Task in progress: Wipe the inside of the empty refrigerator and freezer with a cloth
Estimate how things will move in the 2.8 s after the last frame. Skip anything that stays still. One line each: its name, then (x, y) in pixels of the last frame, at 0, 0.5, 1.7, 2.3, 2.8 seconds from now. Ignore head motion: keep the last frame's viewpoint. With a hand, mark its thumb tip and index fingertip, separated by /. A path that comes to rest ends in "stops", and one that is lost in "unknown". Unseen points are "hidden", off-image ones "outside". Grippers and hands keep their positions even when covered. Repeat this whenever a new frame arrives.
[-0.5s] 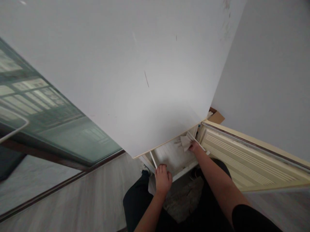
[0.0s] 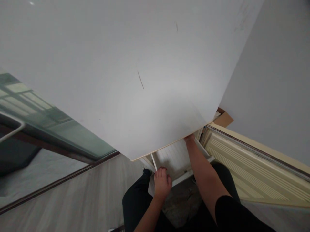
white cloth: hidden (201, 145) (194, 163) (203, 143) (197, 136)

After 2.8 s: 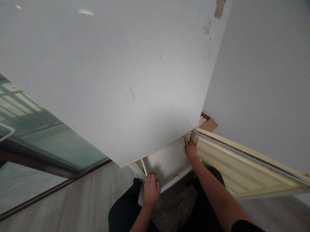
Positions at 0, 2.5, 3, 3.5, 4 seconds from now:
white cloth: (186, 140) hidden (175, 188) (154, 219) (154, 196)
left hand: (155, 180)/(157, 176) (157, 180)/(159, 176) (157, 180)/(159, 175) (153, 202)/(150, 194) (144, 196)/(144, 202)

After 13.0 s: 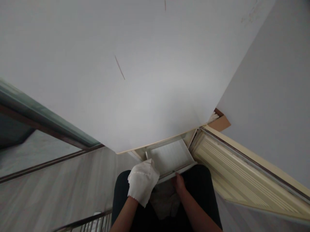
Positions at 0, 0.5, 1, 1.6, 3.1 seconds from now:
white cloth: hidden hidden (161, 161) (174, 158) (176, 154)

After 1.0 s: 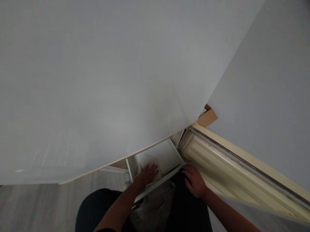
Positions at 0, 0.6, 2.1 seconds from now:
white cloth: (148, 166) (162, 161) (164, 156)
left hand: (153, 180)/(159, 171) (171, 168)/(172, 156) (171, 158)/(172, 151)

